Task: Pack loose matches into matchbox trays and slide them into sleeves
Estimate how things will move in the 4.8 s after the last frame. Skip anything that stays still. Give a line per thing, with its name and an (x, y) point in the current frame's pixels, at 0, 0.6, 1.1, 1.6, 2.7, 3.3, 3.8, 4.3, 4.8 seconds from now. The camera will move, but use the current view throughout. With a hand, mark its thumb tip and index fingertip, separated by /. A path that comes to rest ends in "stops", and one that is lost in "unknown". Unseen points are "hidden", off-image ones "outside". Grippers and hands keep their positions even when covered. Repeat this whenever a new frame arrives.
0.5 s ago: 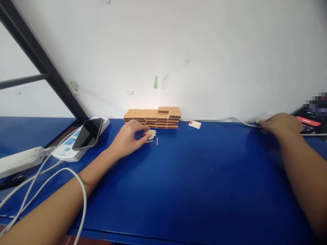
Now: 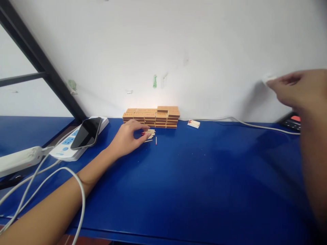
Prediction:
white matchbox tray: (269, 81) (159, 142) (154, 141) (150, 124) (143, 128) (144, 125) (144, 126) (143, 128) (145, 129)
red-tipped match: (156, 141) hidden hidden (157, 142) (152, 131) hidden hidden hidden hidden
left hand: (151, 133)/(150, 131) (151, 140)/(159, 136) (151, 145)/(154, 141) (149, 127)/(148, 126) (145, 135)/(141, 127) (144, 132)/(140, 123) (143, 132)/(139, 125) (143, 135)/(139, 128) (144, 136)/(141, 129)
right hand: (262, 86)/(269, 98) (167, 144)/(170, 144) (160, 138)/(162, 139) (159, 139)/(157, 140) (154, 131)/(156, 134) (152, 136)/(154, 136) (153, 137)/(155, 139) (158, 138)/(160, 139) (161, 136)/(166, 137)

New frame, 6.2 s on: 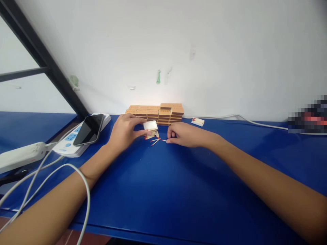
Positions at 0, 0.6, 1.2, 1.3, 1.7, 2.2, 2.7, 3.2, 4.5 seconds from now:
white matchbox tray: (150, 126) (151, 126) (155, 132) (157, 133) (150, 126) stops
left hand: (151, 132)/(146, 123) (152, 133)/(147, 123) (154, 141)/(151, 128) (157, 143)/(153, 129) (149, 132)/(146, 123) (148, 130)/(145, 122) (150, 131)/(145, 123) stops
right hand: (168, 141)/(171, 141) (157, 142)/(156, 143) (160, 130)/(161, 132) (158, 131)/(160, 132) (164, 130)/(159, 131) (163, 133)/(158, 135) (163, 134)/(160, 135) (167, 132)/(168, 135) (167, 136)/(168, 139)

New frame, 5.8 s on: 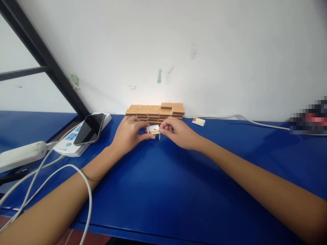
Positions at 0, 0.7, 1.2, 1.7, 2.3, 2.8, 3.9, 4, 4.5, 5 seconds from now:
white matchbox tray: (153, 129) (157, 132) (156, 131) (156, 131) (157, 131) (157, 132) (151, 123) stops
left hand: (155, 138)/(150, 127) (159, 141)/(154, 128) (159, 141)/(154, 128) (159, 141)/(153, 129) (159, 141)/(154, 128) (160, 141)/(155, 128) (149, 128)/(146, 121) (149, 129)/(146, 121) (149, 129)/(146, 122) (149, 130)/(145, 123)
right hand: (160, 130)/(161, 132) (160, 130)/(161, 131) (160, 130)/(160, 132) (160, 129)/(161, 131) (160, 129)/(161, 131) (160, 130)/(161, 131) (154, 138)/(156, 140) (153, 138)/(154, 140) (154, 138)/(154, 139) (158, 131)/(159, 134)

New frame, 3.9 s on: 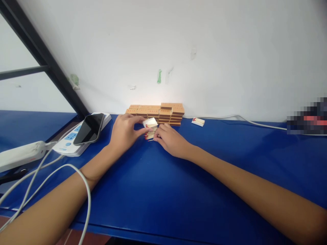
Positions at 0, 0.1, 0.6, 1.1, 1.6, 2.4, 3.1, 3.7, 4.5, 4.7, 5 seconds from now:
white matchbox tray: (150, 123) (150, 123) (150, 123) (149, 125) (150, 127) (149, 126) (149, 127) (155, 131) (148, 124) stops
red-tipped match: hidden hidden hidden hidden (158, 135) (157, 135) (171, 142) (162, 130) hidden hidden hidden
red-tipped match: hidden hidden hidden hidden hidden hidden hidden hidden (150, 139) (150, 141) (154, 130)
left hand: (149, 128)/(146, 121) (149, 129)/(146, 121) (149, 129)/(145, 122) (149, 130)/(145, 123) (149, 133)/(146, 124) (148, 131)/(145, 123) (148, 133)/(145, 124) (155, 140)/(150, 128) (147, 129)/(143, 122) (147, 129)/(144, 123) (149, 132)/(145, 125)
right hand: (154, 138)/(155, 140) (153, 138)/(154, 139) (153, 138)/(154, 139) (157, 131)/(158, 134) (164, 131)/(159, 134) (163, 134)/(159, 134) (174, 142)/(174, 143) (165, 131)/(167, 132) (155, 138)/(154, 139) (155, 138)/(155, 141) (159, 131)/(159, 134)

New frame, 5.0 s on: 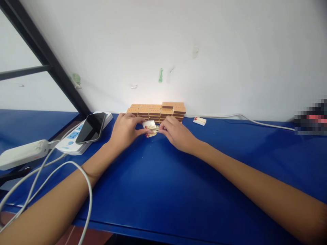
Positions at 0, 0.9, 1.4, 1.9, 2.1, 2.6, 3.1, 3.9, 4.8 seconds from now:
white matchbox tray: (150, 125) (157, 130) (149, 122) (149, 125) (153, 129) (148, 121) (149, 123) stops
left hand: (150, 131)/(146, 124) (159, 138)/(154, 128) (151, 126)/(146, 120) (150, 130)/(145, 125) (155, 136)/(149, 127) (149, 127)/(144, 120) (150, 129)/(144, 122) (150, 131)/(145, 126) (151, 128)/(145, 124)
right hand: (160, 130)/(161, 133) (160, 128)/(159, 132) (156, 136)/(156, 138) (158, 132)/(160, 135) (161, 127)/(162, 130) (159, 133)/(154, 133) (158, 136)/(159, 139) (160, 129)/(161, 133) (159, 135)/(159, 137)

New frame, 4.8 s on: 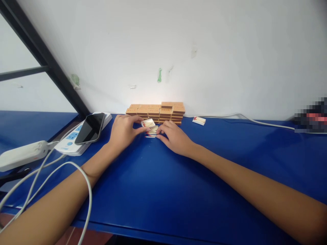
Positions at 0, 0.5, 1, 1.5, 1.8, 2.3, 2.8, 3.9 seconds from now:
white matchbox tray: (148, 124) (147, 126) (152, 128) (153, 128) (153, 127) (157, 131) (148, 120) (148, 124)
left hand: (149, 128)/(144, 124) (149, 130)/(143, 126) (152, 134)/(147, 127) (153, 134)/(148, 126) (153, 135)/(148, 126) (158, 140)/(153, 129) (148, 126)/(144, 120) (149, 129)/(144, 124)
right hand: (158, 135)/(158, 137) (163, 128)/(163, 131) (163, 124)/(162, 128) (163, 124)/(162, 127) (163, 124)/(162, 127) (160, 127)/(159, 130) (158, 134)/(158, 135) (158, 134)/(160, 138)

